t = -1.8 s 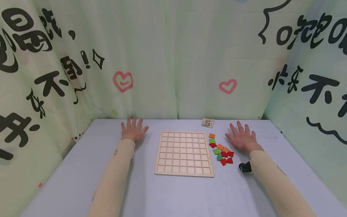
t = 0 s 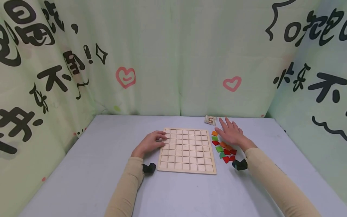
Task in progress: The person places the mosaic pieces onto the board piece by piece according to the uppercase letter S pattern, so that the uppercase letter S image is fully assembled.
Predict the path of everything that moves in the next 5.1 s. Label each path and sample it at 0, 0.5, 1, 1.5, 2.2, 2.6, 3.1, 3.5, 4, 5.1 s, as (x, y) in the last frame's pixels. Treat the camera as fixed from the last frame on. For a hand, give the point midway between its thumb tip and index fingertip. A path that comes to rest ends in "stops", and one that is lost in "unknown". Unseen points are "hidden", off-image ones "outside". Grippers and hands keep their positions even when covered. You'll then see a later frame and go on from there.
right hand: (222, 125) (223, 129) (221, 133) (218, 133) (218, 132) (217, 132) (218, 133) (218, 141) (217, 140) (217, 138)

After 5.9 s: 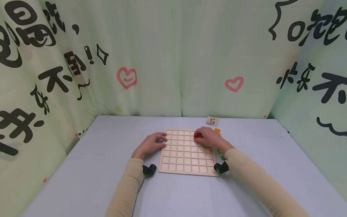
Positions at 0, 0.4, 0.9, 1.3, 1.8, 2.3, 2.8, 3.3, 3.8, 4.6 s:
right hand: (199, 138) (196, 137) (196, 137) (196, 137) (198, 135) (217, 128) (223, 129) (221, 130) stops

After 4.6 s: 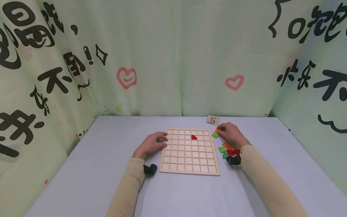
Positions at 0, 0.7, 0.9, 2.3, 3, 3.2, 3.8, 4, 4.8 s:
orange square mosaic piece: (218, 130) (217, 127) (214, 127) (188, 136) stops
right hand: (221, 130) (219, 128) (217, 127) (191, 136) (191, 136) (191, 136) (191, 136) (191, 136) (200, 132)

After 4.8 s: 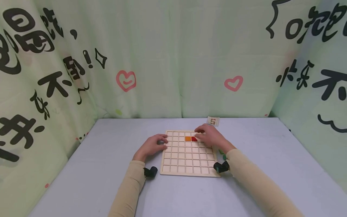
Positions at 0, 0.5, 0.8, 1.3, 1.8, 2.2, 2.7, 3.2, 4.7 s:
red quarter-circle mosaic piece: (231, 154) (231, 154) (231, 154) (231, 154) (231, 153) (231, 153) (231, 144) (226, 144) (220, 146)
right hand: (200, 133) (224, 137) (231, 143) (233, 150) (232, 153) (232, 154) (231, 145) (225, 144) (222, 145)

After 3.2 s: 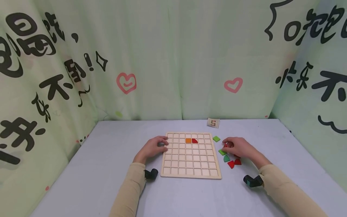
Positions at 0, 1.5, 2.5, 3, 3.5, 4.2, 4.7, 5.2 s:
red quarter-circle mosaic piece: (227, 145) (220, 147) (217, 147) (219, 144) (219, 144) (211, 140) (187, 139) (182, 139)
right hand: (225, 146) (223, 146) (219, 147) (222, 143) (220, 144) (213, 140) (190, 139) (186, 138)

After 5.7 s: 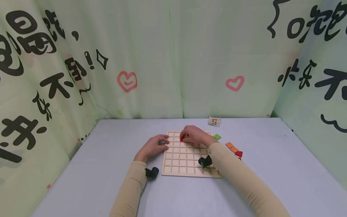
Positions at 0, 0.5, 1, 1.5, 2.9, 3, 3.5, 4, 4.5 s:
right hand: (186, 139) (187, 139) (187, 139) (193, 136) (221, 135) stops

